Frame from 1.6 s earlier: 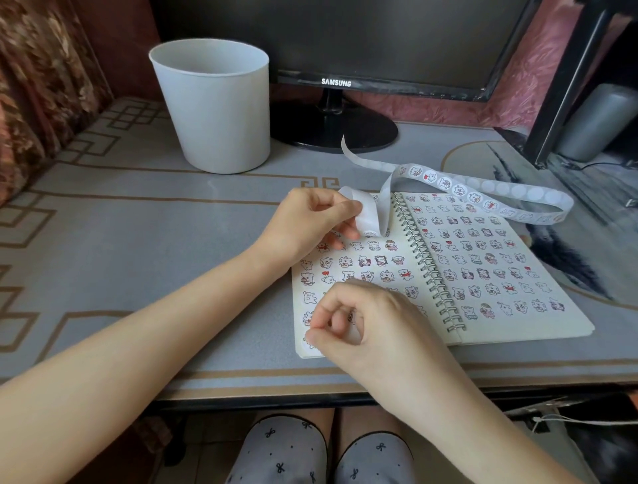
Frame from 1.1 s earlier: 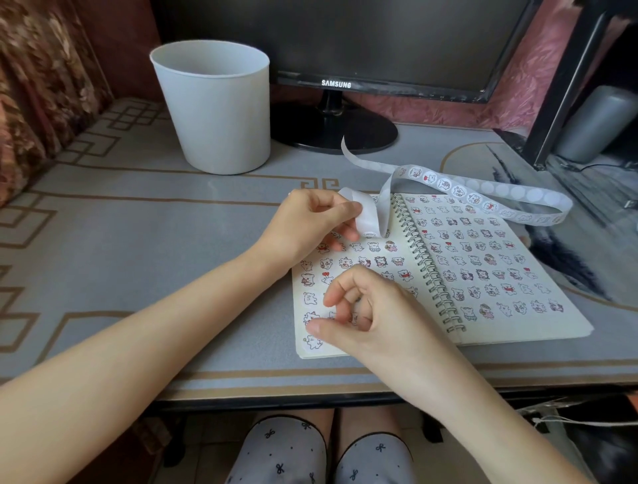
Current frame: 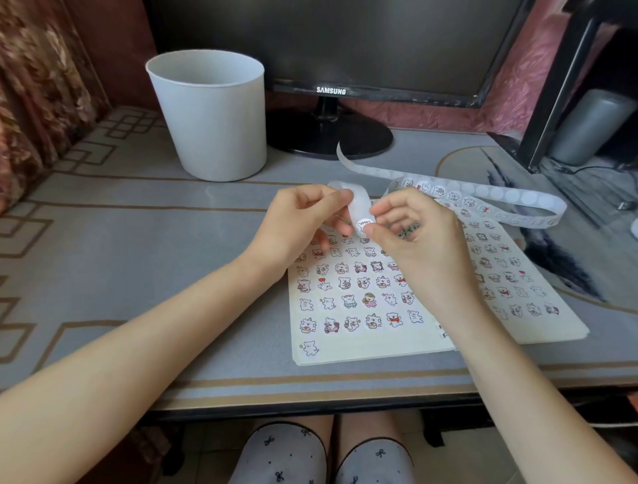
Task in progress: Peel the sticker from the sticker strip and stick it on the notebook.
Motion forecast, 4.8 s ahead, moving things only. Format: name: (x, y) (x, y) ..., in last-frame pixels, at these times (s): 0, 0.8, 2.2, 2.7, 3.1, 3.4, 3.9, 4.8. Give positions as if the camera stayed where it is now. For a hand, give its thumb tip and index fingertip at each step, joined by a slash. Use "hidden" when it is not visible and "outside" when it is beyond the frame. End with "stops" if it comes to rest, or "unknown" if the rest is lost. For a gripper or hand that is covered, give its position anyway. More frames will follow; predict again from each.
round cartoon sticker: (366, 227) (367, 223) (337, 340) (333, 344) stops
left hand: (348, 192)/(352, 215) (360, 206)/(363, 217) (355, 212)/(352, 228) stops
right hand: (361, 225)/(370, 214) (369, 218)/(372, 211) (330, 333)/(339, 334) (324, 332)/(335, 338) (325, 335)/(336, 340) (324, 335)/(335, 340) (322, 335)/(337, 337) (323, 326)/(342, 312)

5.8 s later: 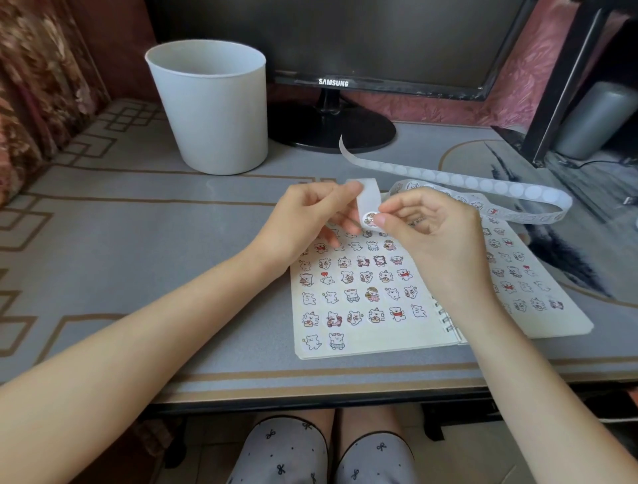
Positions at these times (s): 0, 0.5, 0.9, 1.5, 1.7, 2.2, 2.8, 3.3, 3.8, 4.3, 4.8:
round pink cartoon sticker: (371, 220) (373, 221) (373, 225) (362, 338) stops
left hand: (359, 186)/(364, 213) (367, 209)/(369, 217) (366, 212)/(366, 220) (362, 215)/(361, 224) (362, 215)/(361, 223) (362, 215)/(361, 224) (364, 217)/(361, 226) (363, 215)/(361, 226) (364, 208)/(361, 219) (366, 196)/(369, 216) (369, 212)/(372, 222)
right hand: (374, 216)/(379, 208) (378, 214)/(378, 208) (379, 223)/(379, 222) (352, 327)/(360, 329) (349, 325)/(359, 329) (349, 327)/(359, 331) (347, 327)/(366, 314) (346, 323)/(366, 310) (382, 239)/(390, 231) (379, 220)/(381, 211) (380, 220)/(380, 216)

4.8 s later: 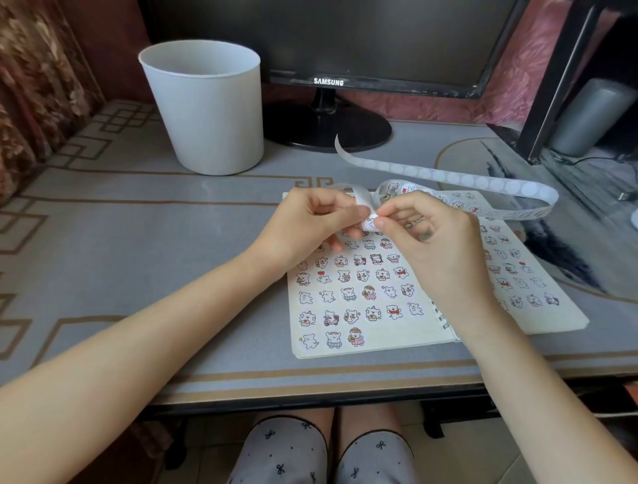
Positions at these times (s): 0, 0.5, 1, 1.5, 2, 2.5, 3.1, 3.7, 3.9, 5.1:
long white sticker strip: (413, 187) (398, 186) (422, 194) (422, 194) (421, 194) (422, 193) (422, 193) (421, 193) (402, 186) (416, 186)
round cartoon sticker: (372, 222) (371, 225) (387, 323) (380, 331) stops
right hand: (376, 218)/(376, 214) (377, 224)/(381, 224) (378, 318)/(385, 317) (370, 324)/(380, 326) (367, 325)/(379, 328) (366, 323)/(381, 330) (369, 311)/(384, 301) (387, 259)/(392, 260) (381, 220)/(387, 211) (381, 217)/(380, 209)

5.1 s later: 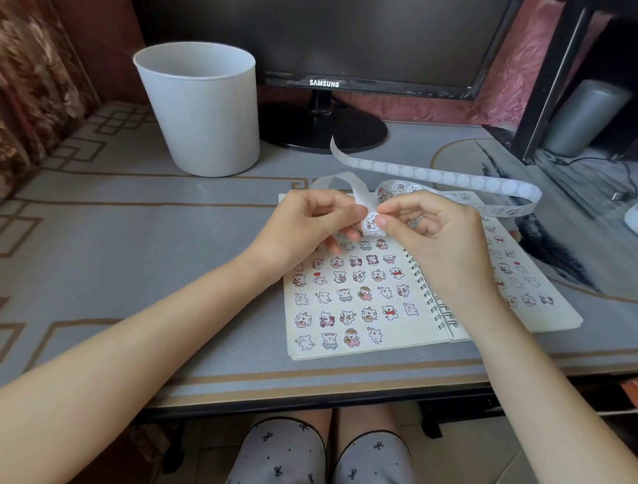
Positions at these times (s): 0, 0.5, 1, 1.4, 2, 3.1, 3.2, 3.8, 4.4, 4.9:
long white sticker strip: (411, 187) (411, 188) (425, 192) (429, 192) (429, 193) (429, 192) (429, 192) (432, 192) (478, 180) (457, 177)
round cartoon sticker: (373, 224) (373, 225) (378, 245) (403, 327) (397, 331) stops
left hand: (362, 210)/(365, 223) (364, 213)/(366, 224) (360, 213)/(359, 227) (361, 217)/(360, 231) (361, 217)/(359, 231) (360, 218)/(358, 232) (360, 219)/(359, 232) (361, 217)/(358, 234) (358, 207)/(361, 219) (359, 203)/(362, 216)
right hand: (376, 218)/(376, 210) (376, 222)/(377, 219) (383, 245)/(386, 244) (396, 319)/(401, 315) (388, 322)/(397, 327) (385, 323)/(402, 329) (387, 322)/(405, 316) (396, 291)/(404, 291) (378, 225)/(379, 211) (372, 225)/(373, 215)

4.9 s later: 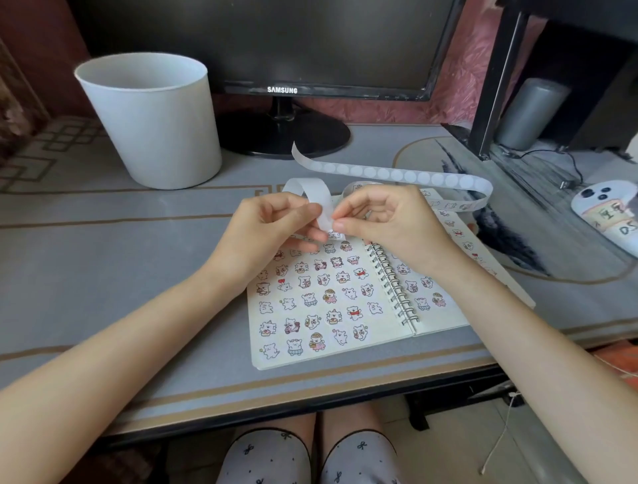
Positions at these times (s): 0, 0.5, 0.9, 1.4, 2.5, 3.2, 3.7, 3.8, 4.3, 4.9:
long white sticker strip: (409, 177) (407, 177) (408, 176) (408, 177) (404, 198) stops
round cartoon sticker: (336, 231) (335, 228) (330, 225) (331, 228) (385, 313) (383, 326) stops
left hand: (318, 207)/(323, 220) (323, 221)/(328, 226) (317, 214)/(324, 219) (326, 219)/(330, 223) (324, 224)/(320, 235) stops
right hand: (333, 228)/(333, 218) (335, 223)/(335, 211) (334, 222)/(332, 217) (332, 225)/(335, 224) (374, 307)/(380, 304) (370, 317)/(382, 318) (370, 315)/(382, 321) (369, 316)/(381, 320) (368, 319)/(387, 318) (370, 312)/(388, 301)

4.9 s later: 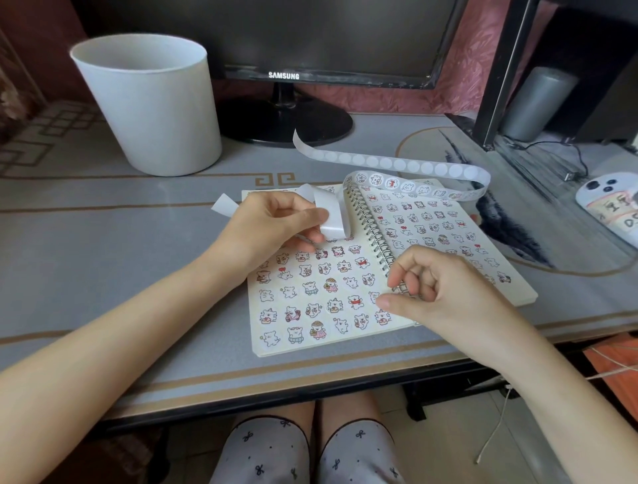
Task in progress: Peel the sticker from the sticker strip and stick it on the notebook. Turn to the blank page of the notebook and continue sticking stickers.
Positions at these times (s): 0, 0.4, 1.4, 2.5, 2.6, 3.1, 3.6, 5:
long white sticker strip: (407, 187) (407, 187) (357, 170) (349, 168) (350, 168) (351, 163) (325, 150) (367, 150)
spiral notebook page: (316, 268) (316, 268) (316, 268) (312, 242) (314, 243) (367, 221) (420, 217) (433, 242)
left hand: (326, 214)/(322, 225) (326, 214)/(322, 224) (229, 140)/(230, 151) (226, 146)/(230, 156) (227, 147)/(231, 156) (217, 119)/(222, 130) (276, 151)/(280, 157) (351, 156)/(354, 164)
right hand: (371, 301)/(389, 290) (369, 318)/(389, 289) (247, 354)/(237, 275) (287, 292)/(315, 294) (294, 276)/(319, 286) (415, 210)/(422, 213) (517, 234)/(529, 241) (467, 170)/(459, 163)

